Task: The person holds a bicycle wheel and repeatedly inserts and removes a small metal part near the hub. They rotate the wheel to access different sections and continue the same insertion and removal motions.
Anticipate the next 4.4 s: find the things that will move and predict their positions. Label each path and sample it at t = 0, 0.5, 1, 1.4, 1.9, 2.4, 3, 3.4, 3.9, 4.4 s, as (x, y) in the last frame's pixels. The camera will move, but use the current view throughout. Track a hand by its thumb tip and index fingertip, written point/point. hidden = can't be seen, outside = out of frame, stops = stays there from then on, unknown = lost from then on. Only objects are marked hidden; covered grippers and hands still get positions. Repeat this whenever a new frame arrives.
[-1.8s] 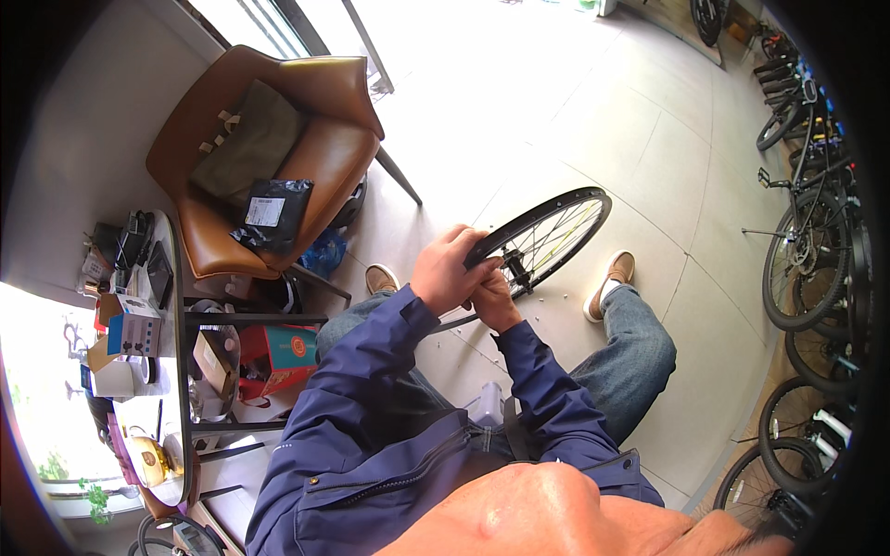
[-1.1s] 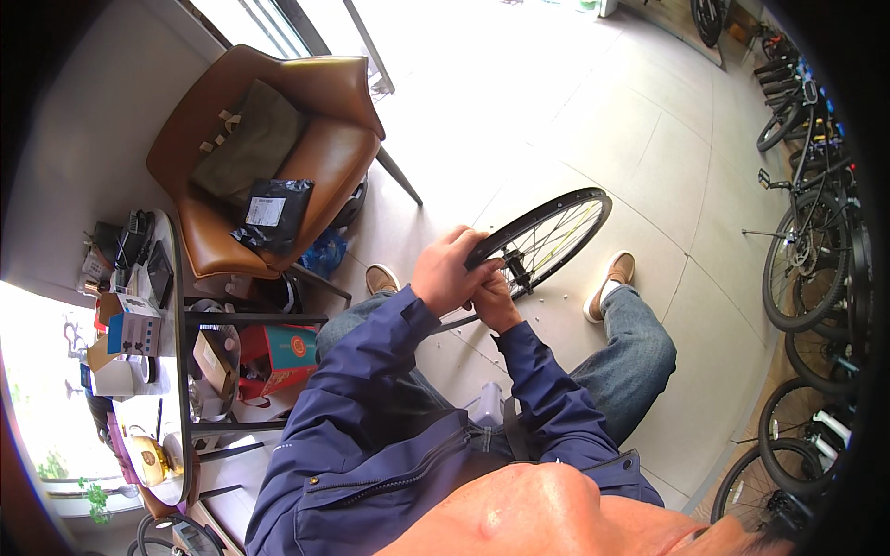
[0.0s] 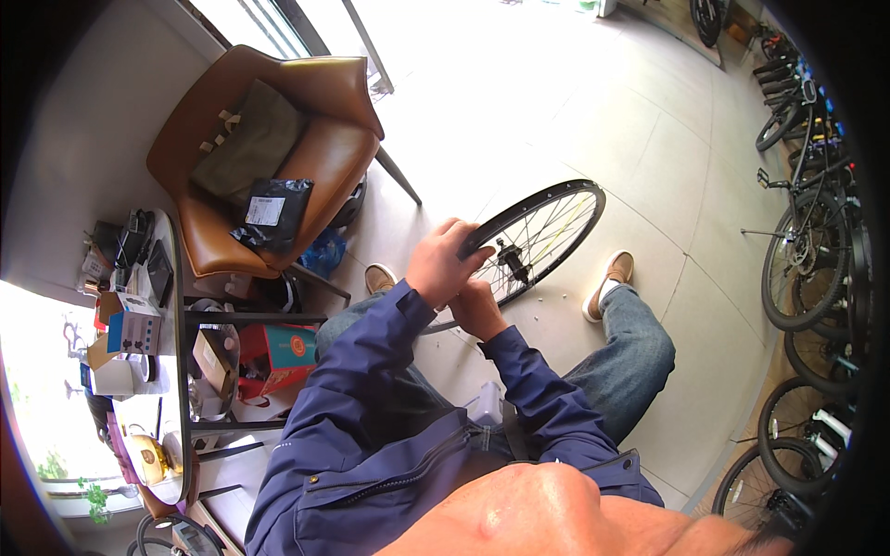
round silver spoke wrench: hidden (529, 234) (546, 238) (537, 249) (551, 243) (542, 250) (544, 244) (498, 257) (473, 258) (478, 254)
left hand: (489, 252)/(477, 227) (458, 220)/(450, 219) (466, 229)/(460, 222) (473, 241)/(465, 230) (471, 240)/(462, 228) (469, 239)/(460, 228) (466, 235)/(461, 229) (454, 229)/(458, 232) (463, 234)/(469, 231) (470, 239)/(473, 233)
right hand: (439, 288)/(436, 280) (532, 239)/(539, 227) (528, 245)/(556, 219) (553, 241)/(535, 226) (538, 259)/(566, 215) (528, 266)/(553, 230) (529, 262)/(549, 222) (500, 252)/(500, 238) (473, 256)/(471, 239) (471, 257)/(475, 240)

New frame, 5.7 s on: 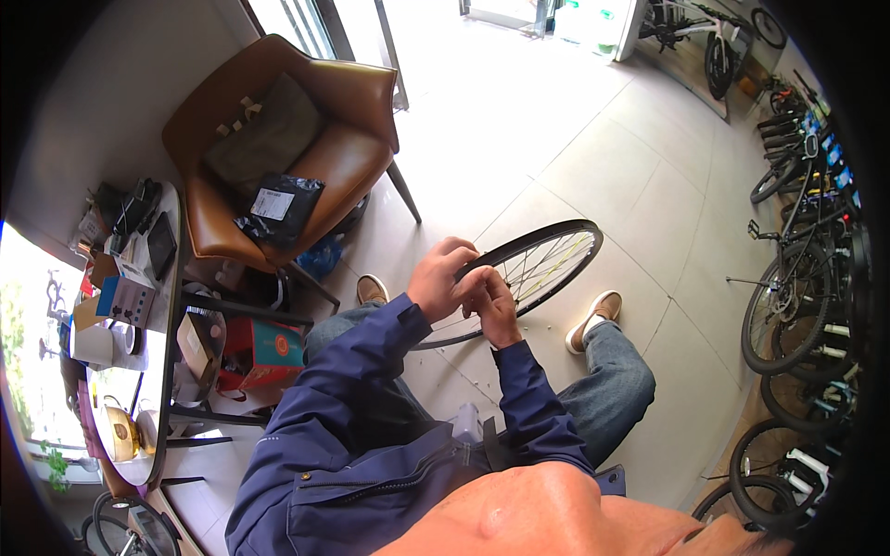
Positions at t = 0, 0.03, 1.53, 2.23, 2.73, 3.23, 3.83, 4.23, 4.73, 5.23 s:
left hand: (483, 271)/(476, 256) (482, 270)/(475, 257) (490, 277)/(483, 255) (489, 279)/(472, 268) stops
right hand: (477, 278)/(469, 282) (480, 277)/(468, 282) (491, 277)/(471, 274) (475, 288)/(476, 268) (497, 273)/(475, 271) (473, 284)/(471, 276) (494, 273)/(474, 269) stops

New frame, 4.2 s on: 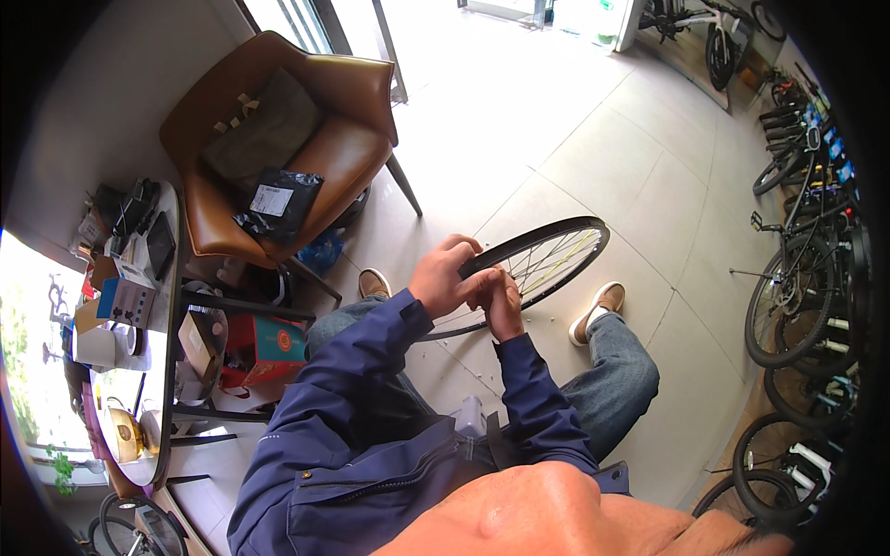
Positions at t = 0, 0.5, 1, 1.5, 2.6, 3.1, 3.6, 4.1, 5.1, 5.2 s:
right hand: (494, 268)/(475, 272) (488, 270)/(473, 263) (495, 270)/(478, 263) (493, 269)/(473, 266) (495, 270)/(474, 267) (485, 276)/(476, 269) (496, 268)/(477, 266) (481, 274)/(475, 264) stops

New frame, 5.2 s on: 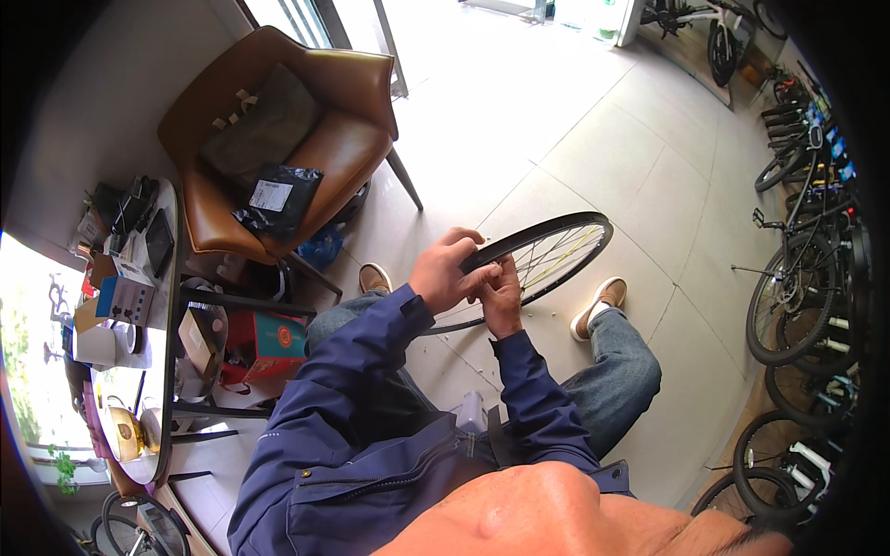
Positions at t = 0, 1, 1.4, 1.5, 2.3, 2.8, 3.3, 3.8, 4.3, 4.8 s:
right hand: (476, 271)/(478, 257) (489, 268)/(479, 260) (497, 265)/(472, 263) (500, 260)/(476, 259) (491, 269)/(474, 262) (500, 262)/(480, 264) (480, 272)/(475, 256) (503, 260)/(480, 261) (479, 273)/(476, 256) (501, 259)/(481, 254)

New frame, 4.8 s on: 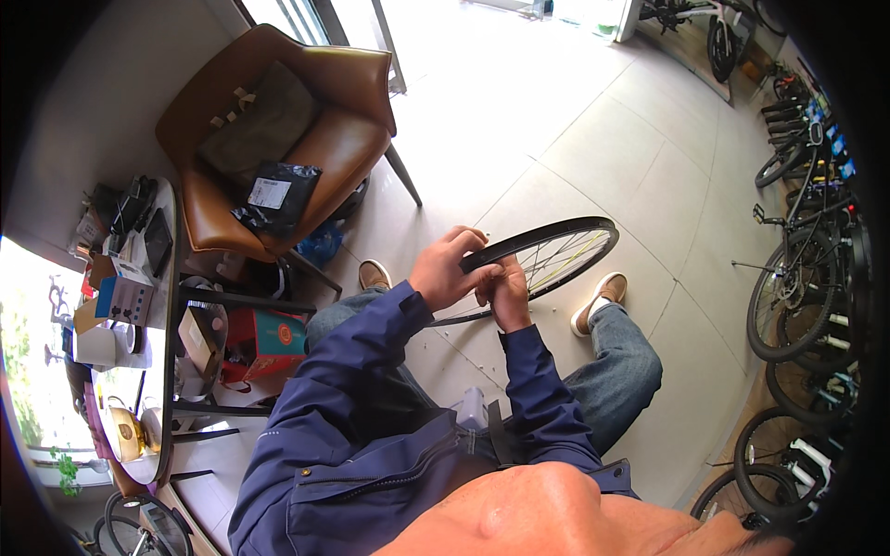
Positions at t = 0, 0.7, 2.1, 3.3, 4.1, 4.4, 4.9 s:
black spoked bicycle wheel: (520, 270) (518, 267) (510, 263) (514, 265) (517, 267) (522, 272) (501, 274)
round silver spoke wrench: hidden hidden (533, 249) (512, 245) (506, 251) hidden hidden
left hand: (496, 271)/(482, 251) (490, 265)/(477, 249) (473, 244)/(468, 249) (475, 249)/(467, 253) (474, 256)/(465, 253) (495, 255)/(486, 237) (502, 259)/(492, 240)
right hand: (501, 255)/(480, 250) (483, 267)/(477, 260) (516, 248)/(535, 231) (492, 252)/(518, 246) (485, 259)/(493, 242) (481, 259)/(485, 244) (484, 257)/(490, 262)

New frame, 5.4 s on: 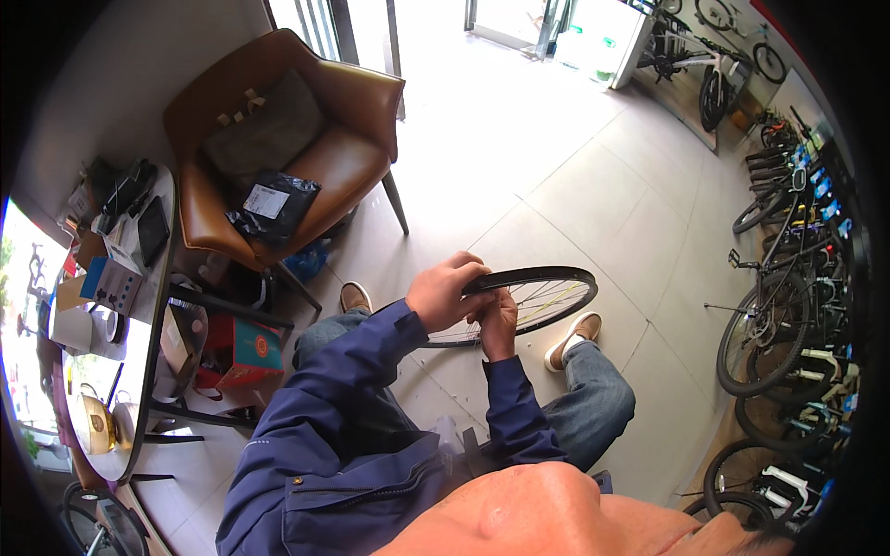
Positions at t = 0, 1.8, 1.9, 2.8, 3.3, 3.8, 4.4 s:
right hand: (498, 285)/(475, 285) (479, 293)/(471, 282) (482, 293)/(471, 282) (483, 294)/(470, 289) (488, 293)/(470, 287) (490, 291)/(470, 293) (479, 295)/(470, 278)

